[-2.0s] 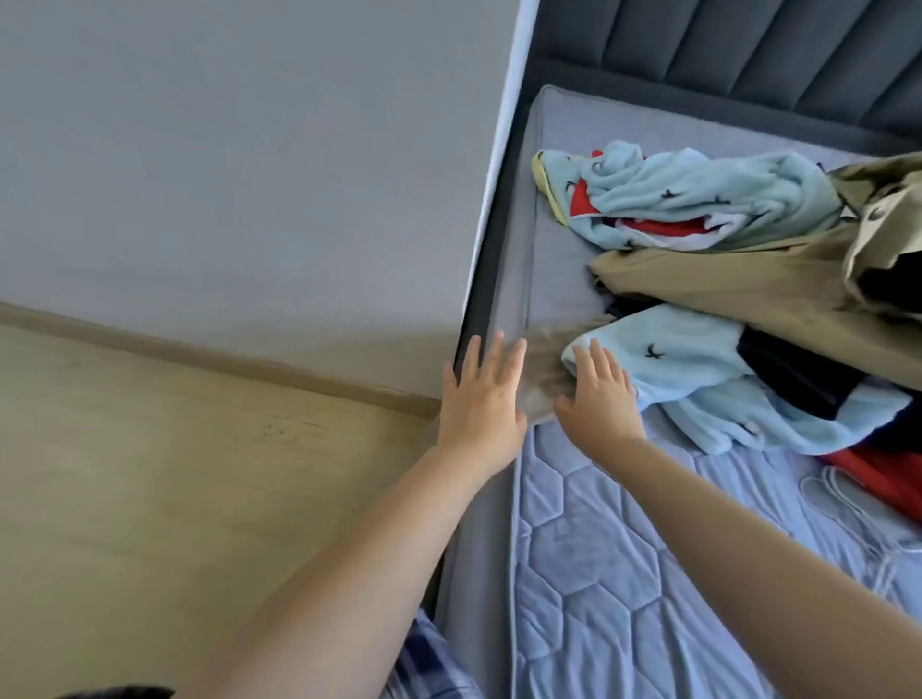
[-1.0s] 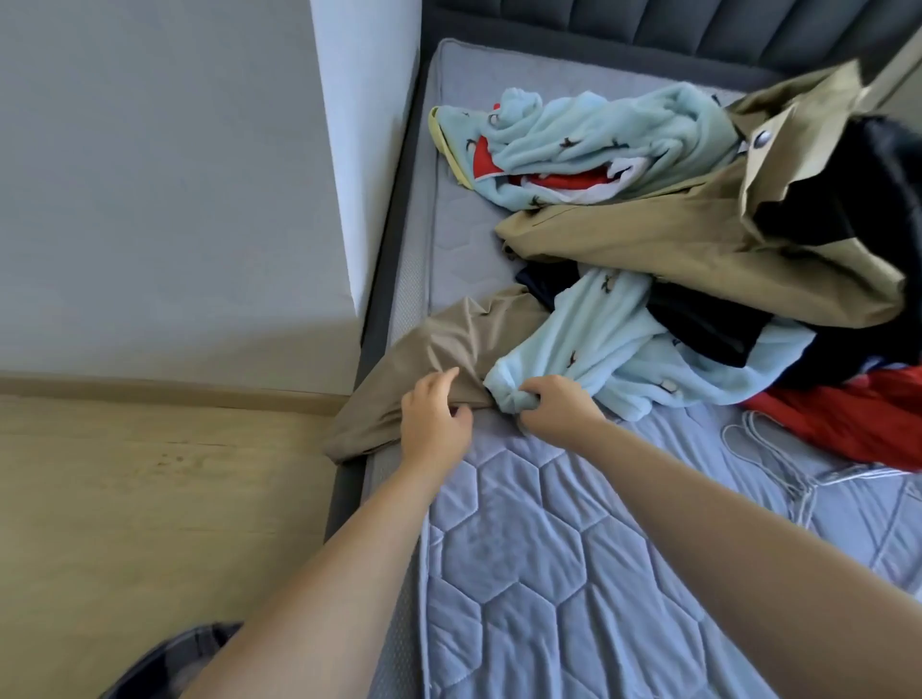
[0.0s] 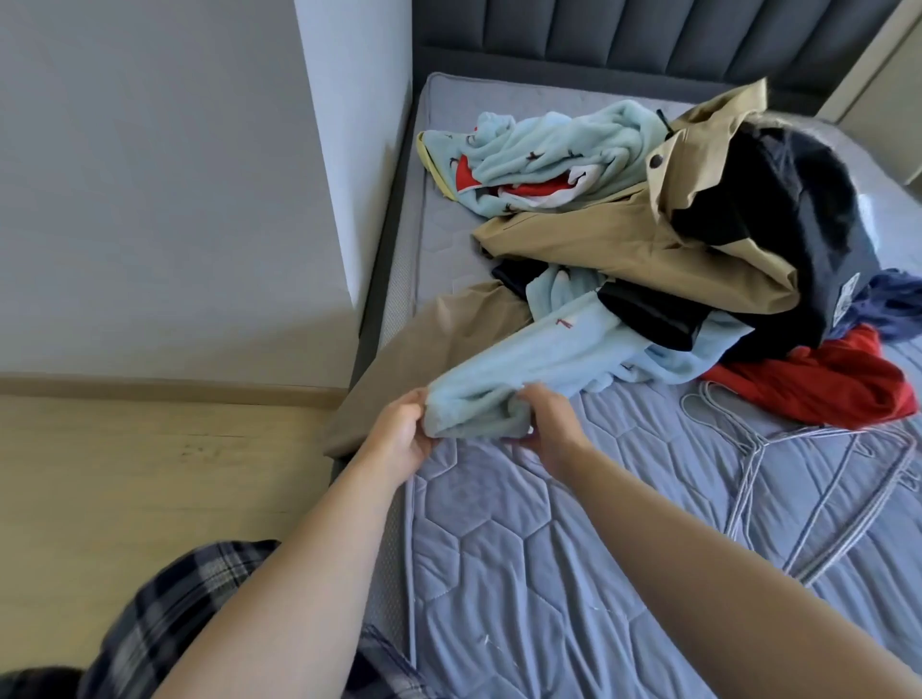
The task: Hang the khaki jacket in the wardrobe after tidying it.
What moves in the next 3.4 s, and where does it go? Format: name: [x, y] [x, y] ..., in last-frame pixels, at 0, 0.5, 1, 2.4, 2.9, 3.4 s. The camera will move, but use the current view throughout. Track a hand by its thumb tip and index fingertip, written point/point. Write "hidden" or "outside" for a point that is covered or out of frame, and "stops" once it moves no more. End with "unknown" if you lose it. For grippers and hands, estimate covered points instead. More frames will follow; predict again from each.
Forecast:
khaki and black jacket: [713, 231] [713, 231] [714, 216] hidden [460, 412] [342, 331]
light blue fleece pajama pants: [569, 346] outside stops
left hand: [432, 404]/[446, 391] [418, 388]/[439, 387] [438, 399]/[467, 396] unknown
right hand: [514, 404]/[499, 402] [639, 244]/[645, 183] [628, 211]/[676, 168] unknown

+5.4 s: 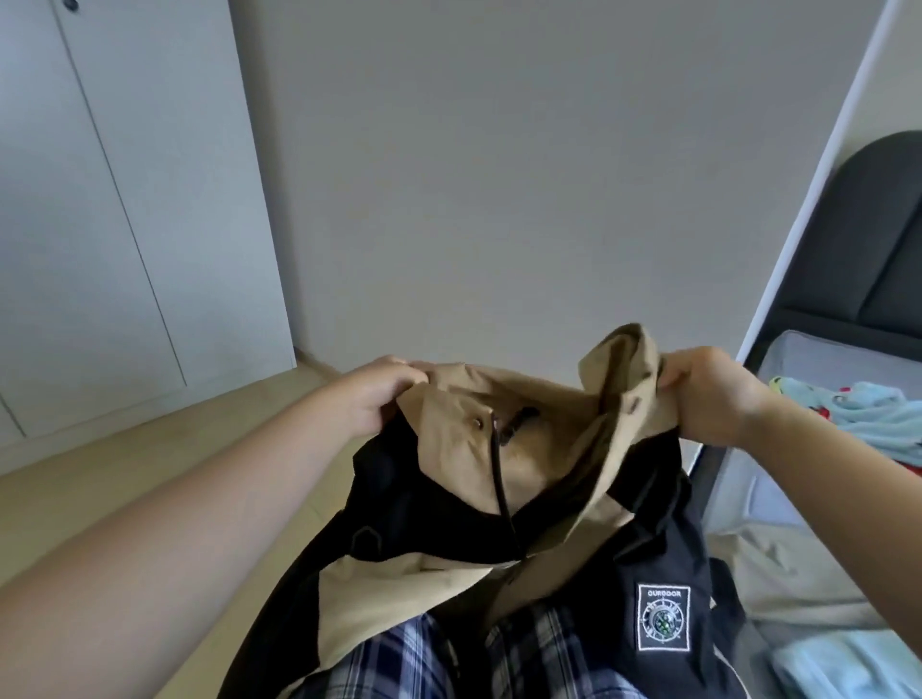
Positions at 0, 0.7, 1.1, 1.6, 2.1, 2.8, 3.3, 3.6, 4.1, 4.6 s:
khaki and black jacket: [504, 533] [500, 524] [527, 518] [566, 530] [560, 519] [574, 468] [885, 277] outside outside [902, 681]
left hand: [431, 404]/[435, 393] [473, 409]/[472, 381] [432, 379]/[452, 402] [519, 399]/[522, 358] [483, 379]/[498, 380] [524, 230]/[537, 213] outside unknown
right hand: [647, 376]/[629, 379] [538, 379]/[578, 388] [551, 338]/[546, 377] [556, 333]/[541, 370] [622, 420]/[619, 400] [735, 263]/[720, 269] outside unknown

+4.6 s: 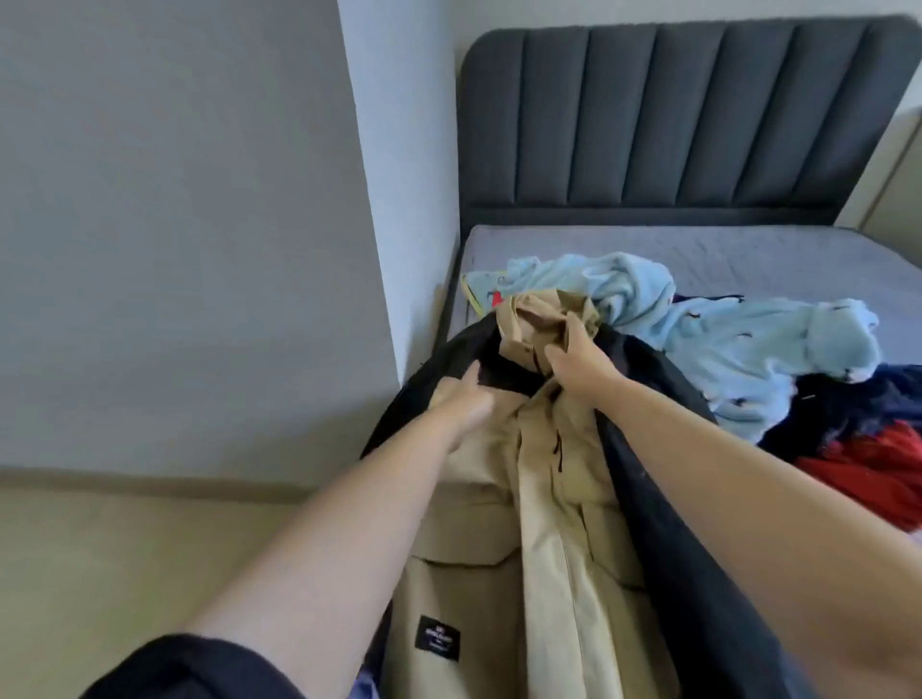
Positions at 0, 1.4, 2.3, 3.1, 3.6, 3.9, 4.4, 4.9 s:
khaki and black jacket: [533, 512] [566, 518] [554, 491] [546, 494] [546, 519] [551, 517] [549, 504] [547, 517]
left hand: [500, 397]/[476, 360] [547, 605]/[537, 622] [487, 614]/[511, 588] [485, 667]/[515, 596] [414, 581]/[441, 579] [415, 576]/[427, 589] outside/[495, 642] [438, 639]/[439, 659]
right hand: [550, 346]/[570, 314] outside/[588, 628] [578, 665]/[590, 590] [572, 640]/[579, 574] [633, 609]/[628, 560] outside/[526, 678] [566, 577]/[553, 585] [552, 672]/[539, 651]

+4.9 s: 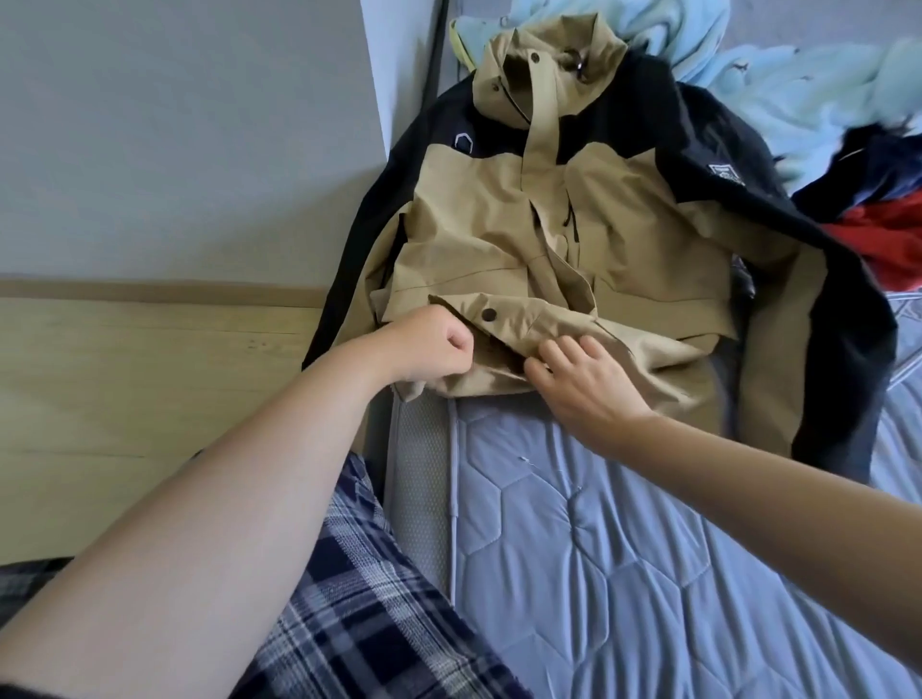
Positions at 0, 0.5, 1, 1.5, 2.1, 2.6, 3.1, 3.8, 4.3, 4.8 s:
khaki and black jacket: [569, 245] [558, 266] [554, 282] [542, 278] [534, 281] [532, 285] [510, 283] [510, 276] [523, 289] [523, 289]
white wire hanger: hidden hidden hidden hidden hidden hidden hidden [908, 424] [652, 297] [543, 260]
bunch of white wire hangers: [918, 333] [918, 333] [918, 333] [918, 333] [918, 333] [852, 365] [852, 399] [821, 379] stops
left hand: [451, 362]/[453, 377] [440, 458]/[457, 406] [494, 415]/[488, 437] [604, 368]/[618, 331] [753, 418]/[827, 372] [779, 428]/[785, 443] [684, 427]/[673, 443] [680, 447]/[703, 444] [527, 350]/[555, 340] [459, 303]/[464, 294]
right hand: [559, 390]/[548, 375] [502, 475]/[517, 402] [569, 372]/[566, 370] [704, 381]/[702, 368] [844, 416]/[826, 427] [797, 391]/[782, 427] [898, 486]/[889, 485] [838, 462]/[844, 453] [656, 369]/[646, 348] [550, 302]/[546, 304]

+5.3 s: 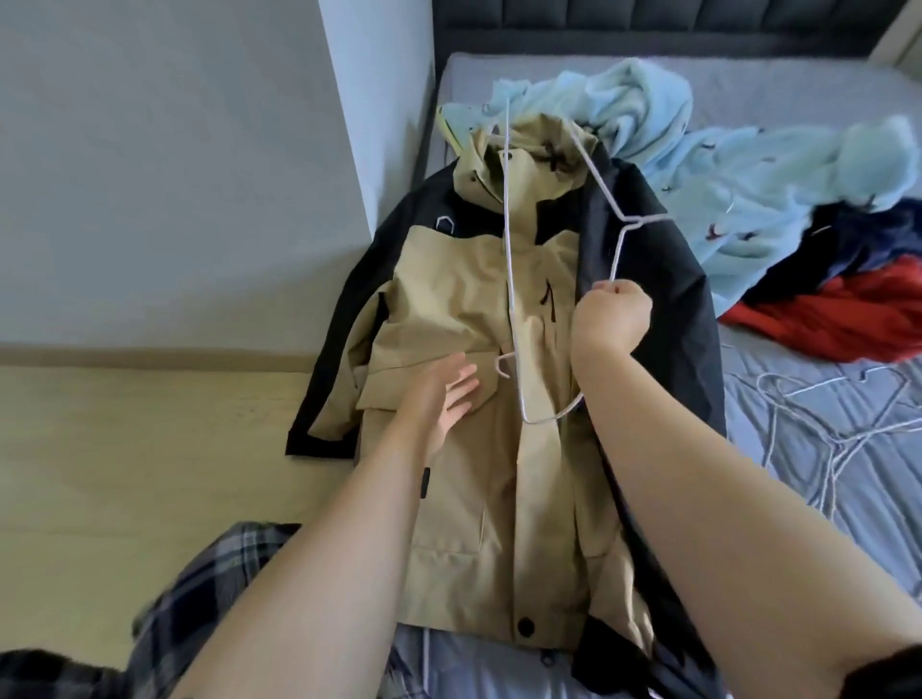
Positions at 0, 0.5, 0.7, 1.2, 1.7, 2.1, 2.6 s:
khaki and black jacket: [511, 368] [511, 368] [511, 368] [515, 341] [518, 351] [475, 356] [359, 320]
white wire hanger: [565, 252] [543, 312] [540, 313] [539, 307] [527, 287] [532, 217] [402, 47]
left hand: [465, 377]/[468, 359] [467, 293]/[479, 274] [469, 243]/[473, 222] [455, 197]/[475, 195] [416, 235]/[413, 230] [359, 161]/[355, 162] [266, 94]/[249, 4]
right hand: [606, 299]/[596, 287] [580, 331]/[588, 336] [580, 336]/[587, 335] [579, 334]/[583, 331] [569, 250]/[568, 259] [546, 204]/[523, 191] outside/[374, 8]

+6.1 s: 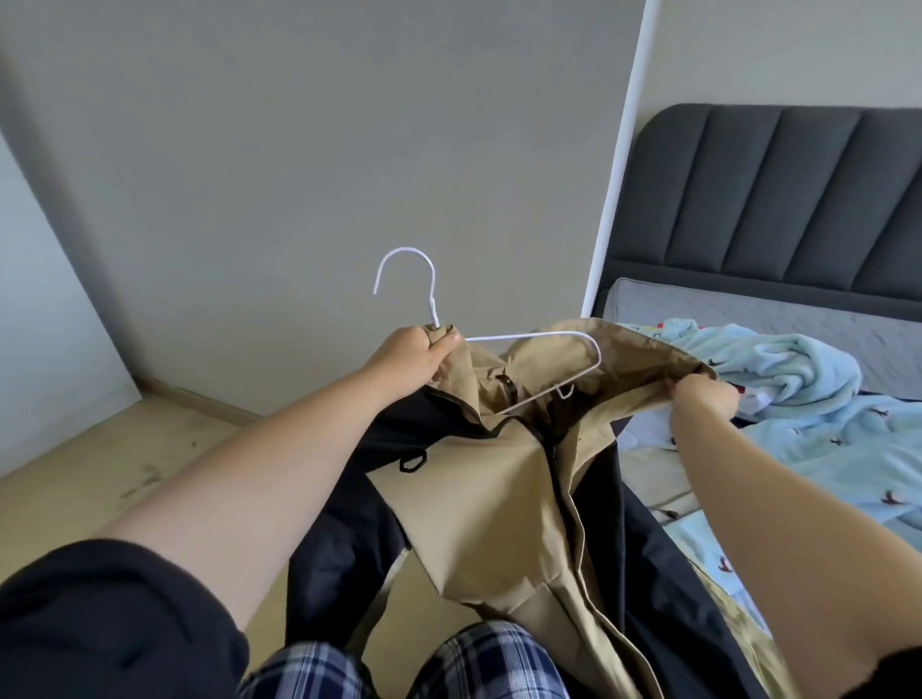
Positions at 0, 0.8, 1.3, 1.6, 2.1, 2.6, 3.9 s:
khaki and black jacket: [504, 512] [470, 376] [353, 362] [332, 400] [360, 402] [367, 398] [341, 446]
white wire hanger: [454, 360] [399, 170] [345, 158] [365, 209] [313, 208] [367, 196] [345, 259]
left hand: [456, 330]/[447, 360] [417, 151]/[413, 183] [361, 157]/[340, 186] [369, 205]/[324, 208] [324, 212]/[323, 226] [361, 219]/[325, 201] [328, 262]/[320, 296]
right hand: [687, 368]/[692, 369] [485, 197]/[489, 207] [426, 153]/[429, 210] [432, 236]/[440, 260] [386, 222]/[355, 224] [447, 231]/[447, 245] [378, 189]/[363, 209]

